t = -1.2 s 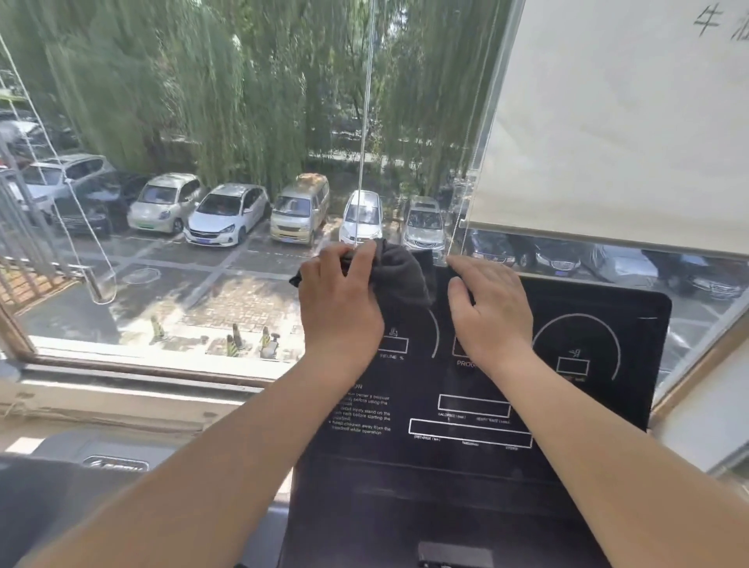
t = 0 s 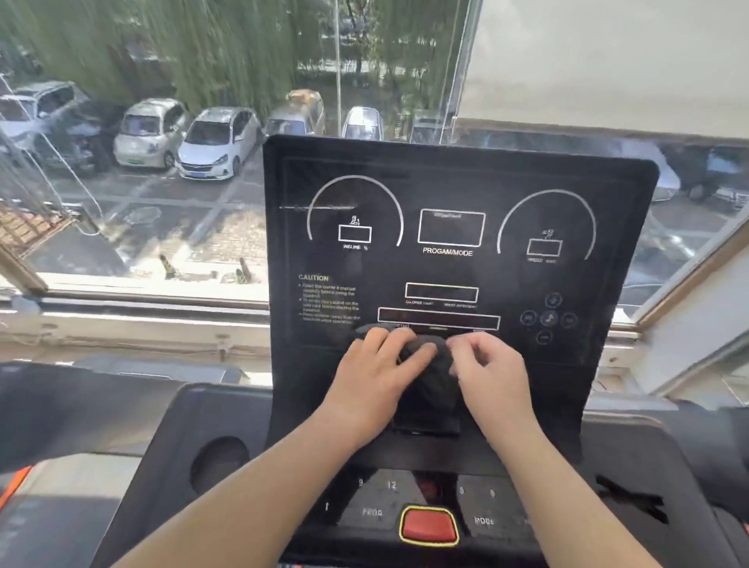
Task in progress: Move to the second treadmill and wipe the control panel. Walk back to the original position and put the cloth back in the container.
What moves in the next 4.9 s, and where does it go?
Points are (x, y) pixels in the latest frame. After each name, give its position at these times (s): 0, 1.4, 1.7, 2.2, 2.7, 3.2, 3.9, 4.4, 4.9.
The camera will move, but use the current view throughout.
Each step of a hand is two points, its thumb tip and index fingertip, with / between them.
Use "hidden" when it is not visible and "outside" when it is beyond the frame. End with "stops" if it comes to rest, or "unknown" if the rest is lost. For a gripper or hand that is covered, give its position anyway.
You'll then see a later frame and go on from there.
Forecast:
dark gray cleaning cloth: (424, 365) (326, 466) (344, 461) (585, 481) outside hidden hidden hidden hidden
left hand: (390, 369)/(419, 345) (300, 489)/(300, 454) (320, 486)/(314, 457) (562, 494)/(554, 456) outside unknown
right hand: (456, 342)/(446, 354) (487, 494)/(489, 483) (561, 496)/(582, 486) (654, 527)/(615, 501) outside/(622, 559) unknown

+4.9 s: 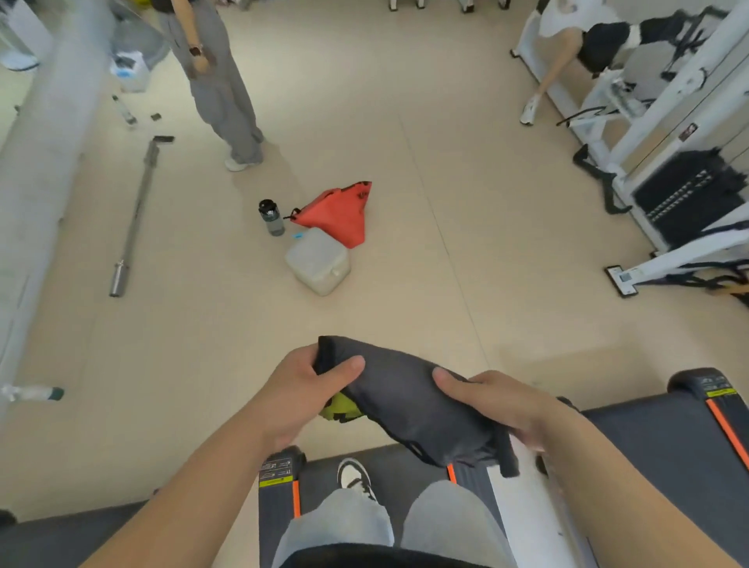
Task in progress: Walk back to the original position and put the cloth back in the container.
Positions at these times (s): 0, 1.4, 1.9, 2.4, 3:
dark gray cleaning cloth: (410, 401) (325, 188) (305, 225) (316, 251) (324, 253)
left hand: (355, 358)/(359, 355) (330, 189)/(328, 194) (306, 218)/(312, 219) (313, 241)/(312, 242) (323, 240)/(323, 230)
right hand: (430, 376)/(442, 415) (340, 177)/(320, 182) (323, 216)/(318, 221) (332, 251)/(332, 254) (334, 253)/(346, 261)

